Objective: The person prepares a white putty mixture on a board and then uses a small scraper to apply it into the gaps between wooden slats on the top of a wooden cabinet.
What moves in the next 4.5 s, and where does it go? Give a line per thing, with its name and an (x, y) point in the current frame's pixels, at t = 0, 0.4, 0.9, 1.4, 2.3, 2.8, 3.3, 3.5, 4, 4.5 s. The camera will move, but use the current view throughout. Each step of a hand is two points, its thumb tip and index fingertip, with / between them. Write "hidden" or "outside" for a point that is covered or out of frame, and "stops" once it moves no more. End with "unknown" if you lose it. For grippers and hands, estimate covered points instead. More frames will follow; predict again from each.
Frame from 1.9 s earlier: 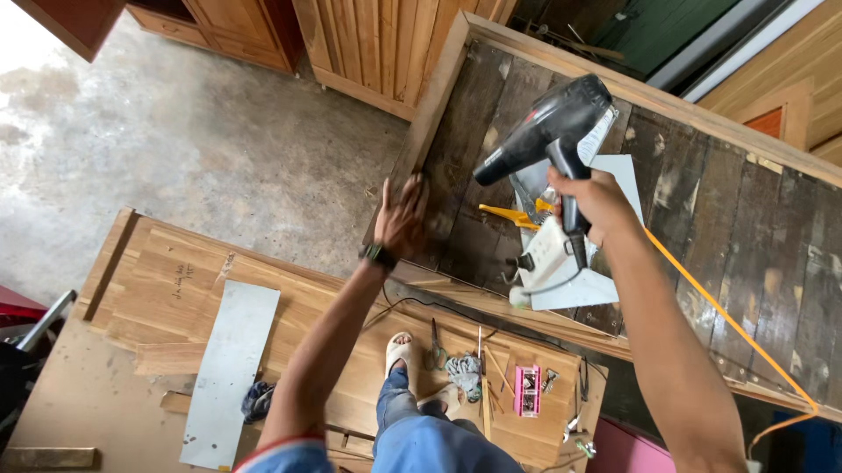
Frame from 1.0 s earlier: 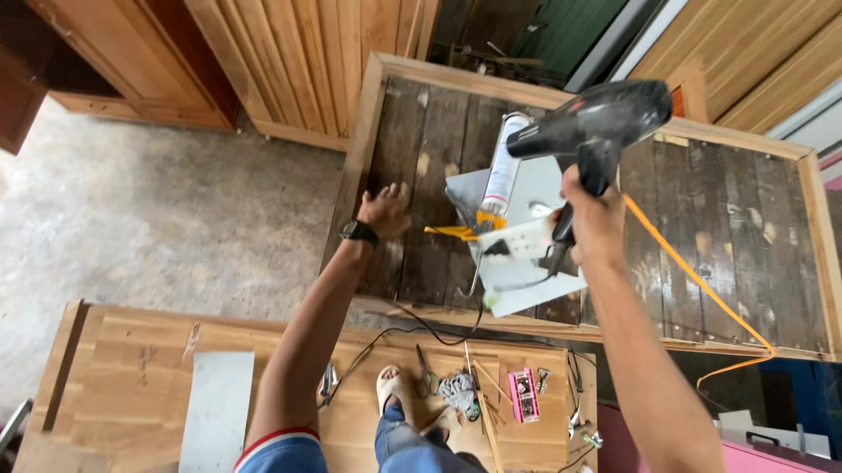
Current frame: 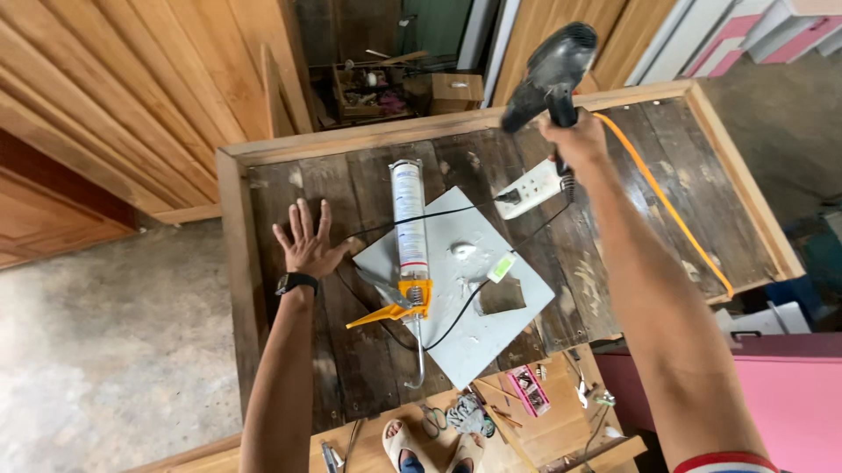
black hair dryer: (553, 76) (540, 94) (608, 173) (720, 303) (641, 307) (525, 301) (562, 279) (640, 294) (659, 342) (662, 348)
white power strip with orange cord: (529, 189) (530, 201) (604, 276) (651, 387) (606, 403) (558, 426) (551, 394) (564, 380) (602, 418) (597, 415)
small flat scraper: (501, 296) (501, 296) (501, 296) (501, 296) hidden hidden (493, 339) (491, 335) (465, 325) (502, 335)
left hand: (359, 243)/(326, 204) (346, 243)/(337, 201) (332, 309)/(328, 279) (387, 297)/(368, 279) (537, 343)/(532, 347) (535, 351)/(515, 360) (506, 359)/(498, 347) (502, 360)/(491, 351) (480, 345)/(477, 352) (520, 352)/(519, 355)
right hand: (534, 124)/(553, 129) (531, 132)/(544, 140) (604, 231)/(619, 225) (699, 353)/(697, 366) (635, 353)/(626, 363) (532, 357)/(533, 359) (552, 326)/(558, 338) (622, 321)/(606, 337) (651, 375)/(631, 380) (640, 382)/(632, 391)

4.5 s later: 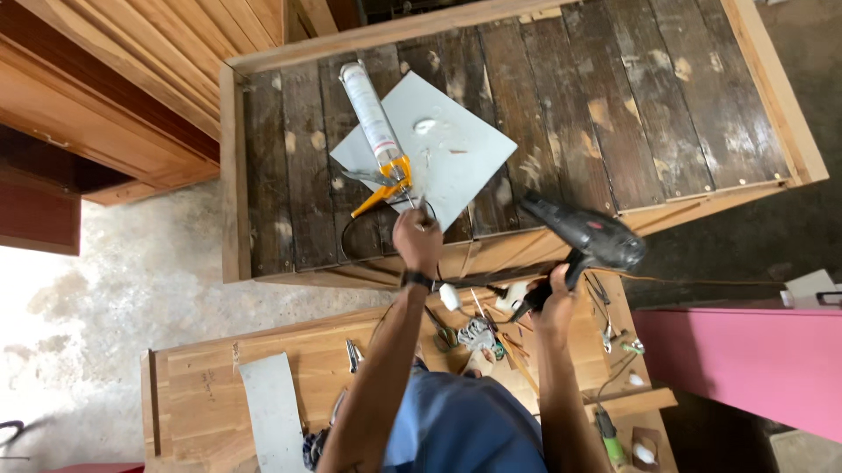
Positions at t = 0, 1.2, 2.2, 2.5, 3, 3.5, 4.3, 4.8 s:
black hair dryer: (589, 236) (523, 201) (589, 143) (550, 30) outside outside (626, 227) (558, 293)
white power strip with orange cord: (516, 296) (477, 271) (540, 249) (507, 169) (382, 124) (361, 130) (449, 273) (500, 357)
small flat scraper: (425, 214) (416, 175) (419, 195) hidden hidden hidden (418, 188) (446, 181)
left hand: (432, 225)/(429, 226) (449, 217)/(439, 215) (447, 236)/(442, 232) (447, 223)/(443, 227) (438, 214)/(432, 223) (425, 210)/(422, 219) (430, 230)/(429, 227) (451, 196)/(432, 160)
right hand: (562, 268)/(555, 277) (504, 227)/(497, 237) (556, 182)/(563, 195) (521, 80)/(528, 95) (359, 31)/(374, 41) (334, 57)/(367, 56) (571, 263)/(583, 273) (543, 338)/(536, 344)

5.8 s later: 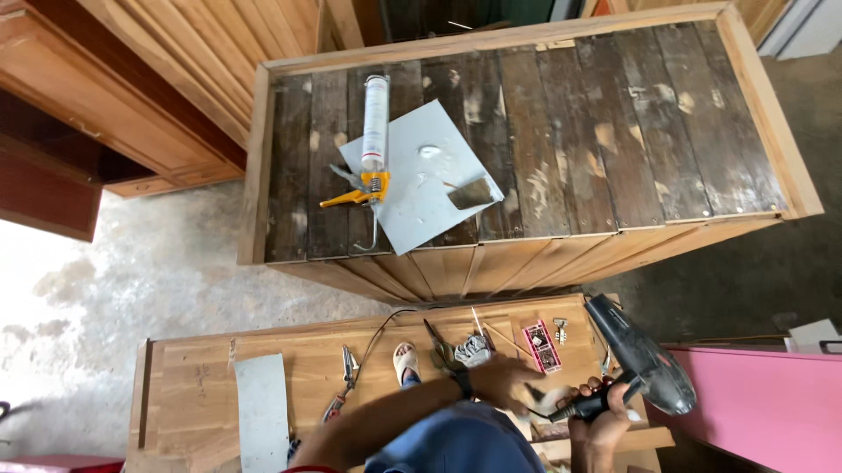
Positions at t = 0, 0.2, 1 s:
black hair dryer: (642, 361) (670, 358) (706, 350)
white power strip with orange cord: (550, 399) (558, 407) (582, 386)
left hand: (533, 424)/(552, 381) (540, 431)/(546, 410) (564, 401)/(567, 378)
right hand: (619, 386)/(610, 385) (645, 384)/(627, 381) (663, 371)/(647, 375)

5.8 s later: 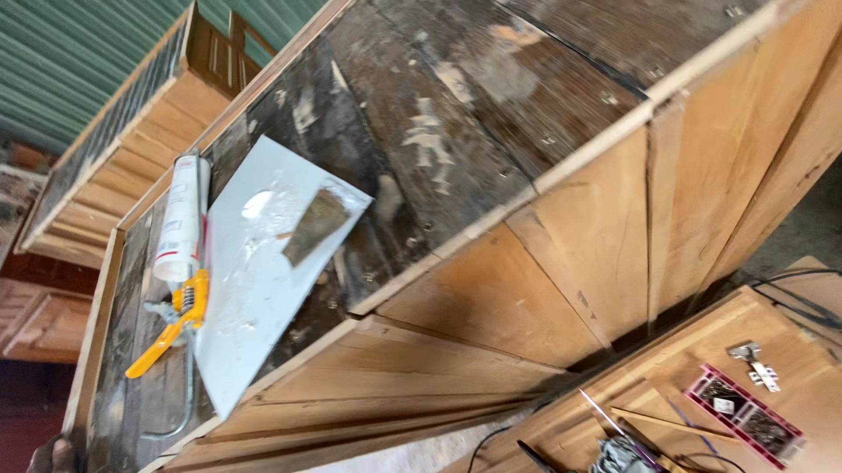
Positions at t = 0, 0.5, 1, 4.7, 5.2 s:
small flat scraper: (316, 225) (316, 225) (316, 225) (415, 247) (365, 149)

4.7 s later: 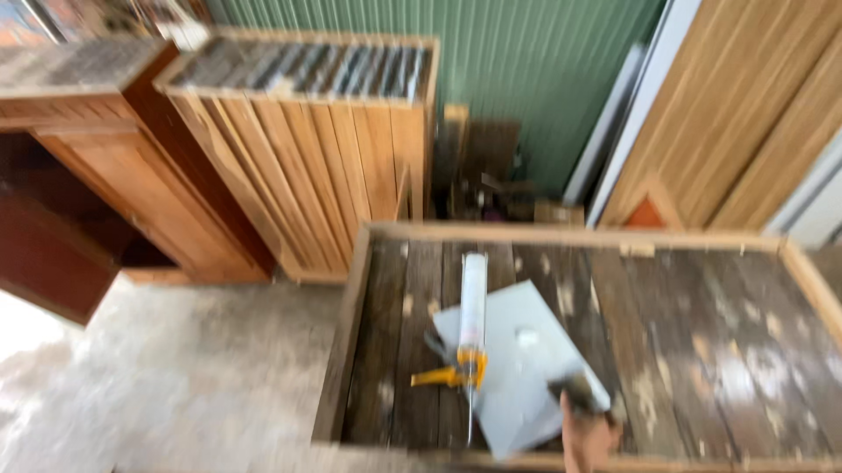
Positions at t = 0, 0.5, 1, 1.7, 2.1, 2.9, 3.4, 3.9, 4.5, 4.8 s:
small flat scraper: (574, 390) (596, 350) (584, 383) (546, 381) (542, 379) (535, 376) (552, 374) (527, 329) (516, 325) (518, 326)
yellow caulking gun with white tube: (471, 328) (471, 328) (471, 328) (478, 314) (603, 344) (655, 347) stops
right hand: (566, 397)/(589, 407) (593, 370)/(607, 370) (588, 392)/(605, 388) (571, 393)/(571, 397) (561, 391)/(573, 394) (561, 412)/(574, 411) (564, 379)/(573, 385) (538, 336)/(532, 326) (533, 328)/(517, 326) (527, 324)/(518, 330)

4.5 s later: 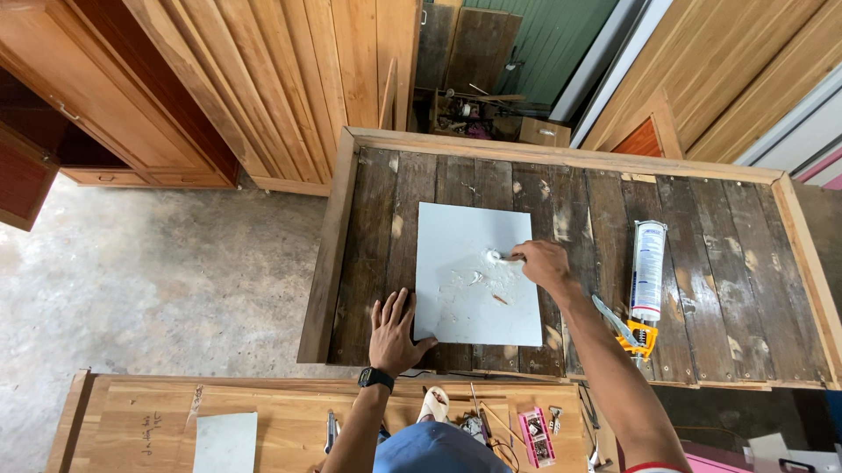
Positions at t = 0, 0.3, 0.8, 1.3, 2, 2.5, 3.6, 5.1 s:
small flat scraper: (507, 256) (508, 257) (497, 250) (420, 160) (404, 159) (402, 159) (399, 162) (397, 182)
left hand: (440, 348)/(416, 300) (439, 348)/(417, 299) (369, 305)/(348, 275) (339, 286)/(321, 295) stops
right hand: (529, 263)/(512, 259) (524, 258)/(513, 263) (488, 254)/(489, 244) (430, 168)/(444, 157) (412, 160)/(403, 162) (412, 157)/(403, 160) (416, 162)/(401, 166) (417, 181)/(399, 187)

